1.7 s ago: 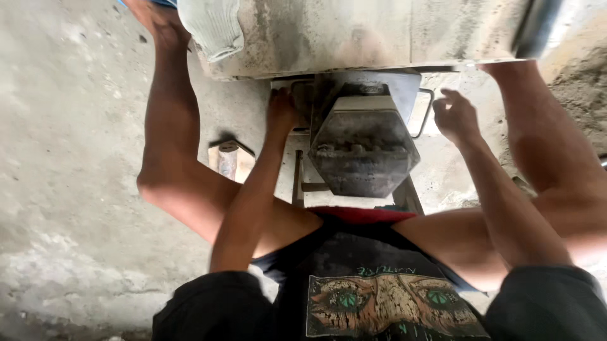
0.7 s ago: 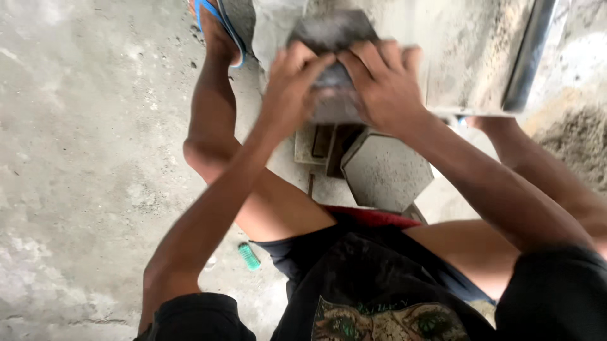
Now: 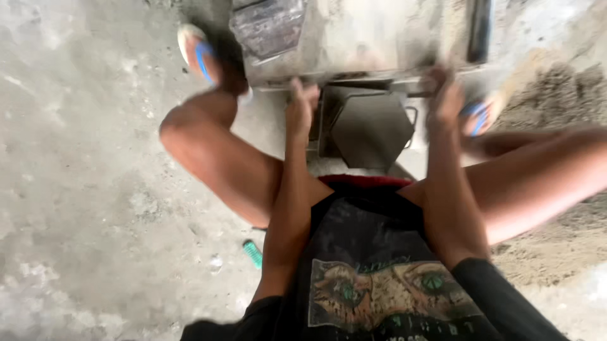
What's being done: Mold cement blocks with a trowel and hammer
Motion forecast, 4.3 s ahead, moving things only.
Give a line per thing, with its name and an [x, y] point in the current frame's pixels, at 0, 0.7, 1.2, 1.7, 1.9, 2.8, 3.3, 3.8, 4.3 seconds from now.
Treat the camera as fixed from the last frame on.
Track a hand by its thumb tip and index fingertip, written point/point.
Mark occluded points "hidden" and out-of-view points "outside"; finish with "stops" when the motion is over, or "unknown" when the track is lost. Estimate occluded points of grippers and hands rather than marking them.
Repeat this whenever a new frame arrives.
hexagonal cement block: [372, 130] [370, 51] hidden hidden hidden outside outside outside outside
left hand: [300, 86]/[313, 88] [273, 28]/[316, 48] unknown
right hand: [450, 72]/[433, 69] [413, 53]/[394, 53] unknown

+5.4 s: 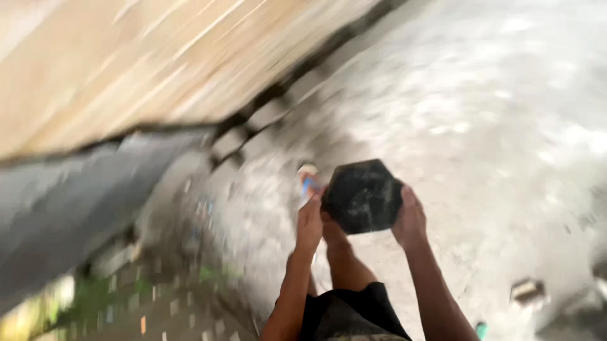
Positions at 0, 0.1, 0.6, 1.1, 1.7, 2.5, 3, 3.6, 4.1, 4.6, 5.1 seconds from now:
flat dark hexagonal plate: [362, 197] [415, 219] outside outside [543, 326] [529, 283] [536, 278] [534, 280] [550, 276] [537, 282] outside
green scrub brush: [481, 330] [481, 330] [481, 330] [481, 330] [481, 330] [530, 276] [517, 271] [558, 281] [539, 276] [537, 271] [481, 314]
left hand: [314, 195]/[320, 184] [349, 197]/[361, 194] outside outside [541, 304]/[520, 292] [522, 274]/[519, 267] [536, 269]/[520, 258] [522, 275]/[512, 268] [545, 275]/[516, 257] [516, 259]/[511, 262] outside/[590, 307]
right hand: [395, 193]/[389, 181] [449, 231]/[454, 213] outside outside [477, 338]/[485, 339] [541, 282]/[550, 279] [515, 277]/[523, 271] [541, 283]/[550, 281] [530, 281]/[543, 283] [530, 277]/[543, 278] outside

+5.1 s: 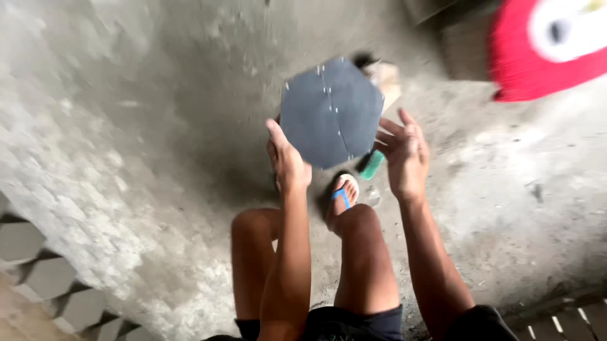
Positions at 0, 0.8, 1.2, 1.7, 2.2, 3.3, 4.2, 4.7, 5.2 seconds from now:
flat dark hexagonal plate: [331, 113] hidden hidden outside outside stops

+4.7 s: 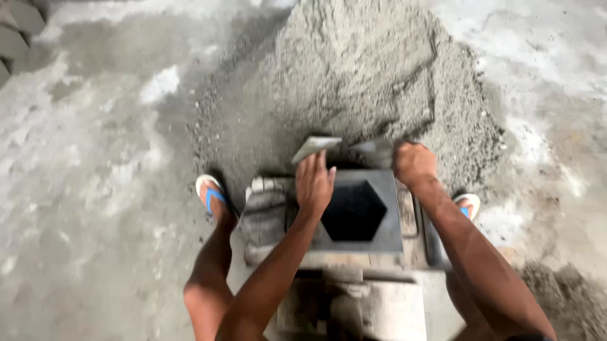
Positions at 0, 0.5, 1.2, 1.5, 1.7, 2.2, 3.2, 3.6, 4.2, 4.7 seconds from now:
flat metal scraper: [315, 148] [321, 103] [306, 61] [281, 82] [300, 112] [323, 113] [321, 152] [329, 177] [285, 143] [308, 157]
flat metal scraper: [375, 152] [367, 122] [364, 61] [366, 61] [364, 92] [392, 115] [339, 169] [364, 177] [353, 135] [333, 157]
left hand: [334, 173]/[319, 154] [319, 103]/[318, 107] [291, 73]/[287, 68] [282, 91]/[282, 101] [303, 121]/[299, 113] [324, 131]/[324, 134] [325, 189]/[315, 169] [333, 204]/[322, 191] [293, 168]/[285, 159] [319, 182]/[306, 167]
right hand: [400, 159]/[404, 165] [382, 128]/[382, 128] [380, 74]/[383, 68] [374, 73]/[378, 78] [368, 106]/[366, 116] [395, 141]/[393, 134] [356, 175]/[341, 171] [387, 205]/[383, 179] [369, 149]/[365, 144] [356, 163]/[345, 163]

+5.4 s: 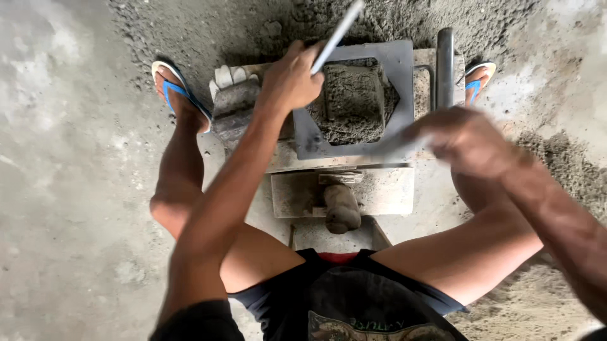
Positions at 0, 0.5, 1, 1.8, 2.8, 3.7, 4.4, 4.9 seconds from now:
dark metal pipe: [445, 85] [445, 85] [445, 85] [445, 85] hidden [450, 86] [488, 111] [385, 138]
flat metal scraper: [337, 38] [316, 81] [336, 42] outside hidden hidden hidden hidden
flat metal scraper: [394, 147] [356, 68] [388, 160] [409, 23] hidden hidden hidden hidden
wooden hexagonal tamper with log handle: hidden hidden hidden [264, 190] [247, 237] [321, 79] [345, 102] [364, 92]
left hand: [320, 78]/[325, 43] [322, 123]/[300, 97] [317, 82]/[325, 48] [282, 11]/outside [249, 224]/[224, 216] [358, 79]/[344, 20] [387, 110]/[380, 70] [335, 103]/[342, 73]
right hand: [429, 126]/[403, 118] [415, 71]/[416, 82] [439, 130]/[409, 132] [427, 17]/[433, 27] [183, 231]/[189, 230] [448, 87]/[453, 78] [491, 109]/[483, 117] [387, 119]/[375, 125]

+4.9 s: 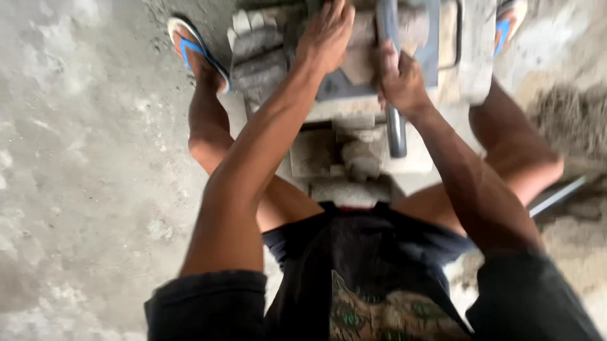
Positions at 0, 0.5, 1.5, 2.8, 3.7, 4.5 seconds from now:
dark metal pipe: [391, 71] [398, 77] [431, 84] hidden [449, 41] [449, 41]
left hand: [342, 53]/[348, 18] [347, 40]/[352, 9] [367, 66]/[363, 20] unknown
right hand: [393, 52]/[381, 63] [386, 27]/[385, 55] [433, 50]/[424, 88] [203, 165]/[196, 163] [503, 84]/[516, 53] [545, 208]/[539, 211]

